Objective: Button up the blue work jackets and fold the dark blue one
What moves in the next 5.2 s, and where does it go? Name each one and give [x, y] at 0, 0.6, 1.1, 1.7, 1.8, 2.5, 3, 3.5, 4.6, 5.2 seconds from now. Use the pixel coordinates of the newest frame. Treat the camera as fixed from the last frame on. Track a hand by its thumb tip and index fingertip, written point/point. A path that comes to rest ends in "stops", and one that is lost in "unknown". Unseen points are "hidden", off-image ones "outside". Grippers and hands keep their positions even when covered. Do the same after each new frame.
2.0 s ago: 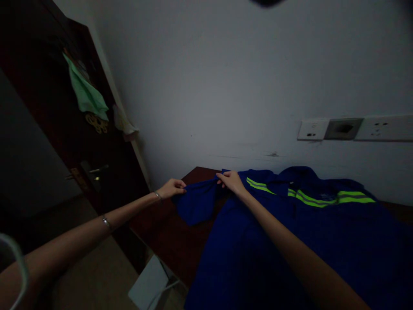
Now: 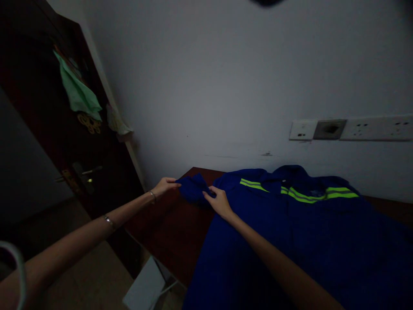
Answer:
left hand: [181, 186]/[181, 186] [215, 171]/[216, 169] [242, 188]/[244, 185] [245, 187]/[243, 188] [243, 185]/[240, 185] [227, 166]/[225, 165] [234, 175]/[233, 173] [240, 183]/[239, 181] [242, 180]/[241, 182] [242, 180]/[241, 183]
right hand: [204, 193]/[203, 194] [229, 190]/[226, 190] [242, 188]/[240, 187] [249, 184]/[242, 188] [249, 183]/[244, 187] [242, 178]/[244, 175] [248, 177]/[250, 175] [248, 177]/[249, 174] [246, 176]/[246, 174] [248, 177]/[245, 174]

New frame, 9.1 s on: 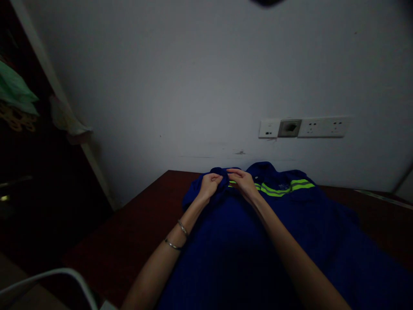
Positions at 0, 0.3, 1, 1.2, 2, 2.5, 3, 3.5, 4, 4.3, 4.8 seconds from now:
left hand: [223, 178]/[224, 180] [223, 180]/[224, 181] [222, 173]/[220, 179] [219, 175]/[215, 183] [221, 176]/[222, 182] [222, 175]/[222, 181] [220, 174]/[220, 180] [222, 179]/[221, 184] [223, 181]/[222, 177] [227, 189]/[227, 179] [224, 187]/[226, 179]
right hand: [227, 176]/[227, 171] [227, 180]/[227, 175] [224, 180]/[223, 172] [224, 180]/[221, 170] [225, 180]/[220, 176] [225, 179]/[223, 176] [224, 176]/[226, 174] [225, 181]/[224, 182] stops

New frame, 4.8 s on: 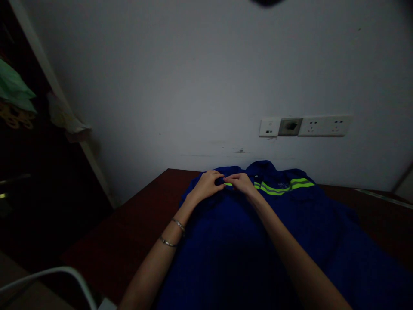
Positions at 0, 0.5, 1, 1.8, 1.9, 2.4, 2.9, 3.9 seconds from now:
left hand: [224, 185]/[226, 177] [219, 183]/[224, 179] [218, 181]/[222, 179] stops

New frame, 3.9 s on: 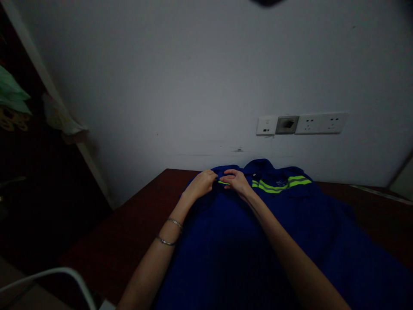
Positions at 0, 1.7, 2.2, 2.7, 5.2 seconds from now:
blue work jacket with neon stripes: [260, 230] [256, 213] [258, 221] [261, 228] hidden
left hand: [213, 180]/[218, 180] [126, 155]/[126, 154] unknown
right hand: [220, 180]/[224, 174] [237, 175]/[238, 170] [236, 179]/[235, 174] [238, 176]/[234, 170] unknown

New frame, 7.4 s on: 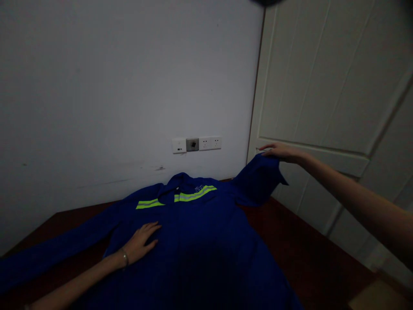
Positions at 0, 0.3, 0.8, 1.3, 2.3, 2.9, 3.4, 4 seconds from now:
blue work jacket with neon stripes: hidden [180, 247] [172, 254] [174, 252] stops
left hand: [158, 241]/[163, 226] [186, 251]/[182, 210] [184, 225]/[178, 235] [185, 222]/[180, 231] [183, 220]/[182, 224] [186, 227]/[183, 232] [187, 225]/[188, 225] [190, 227]/[190, 223]

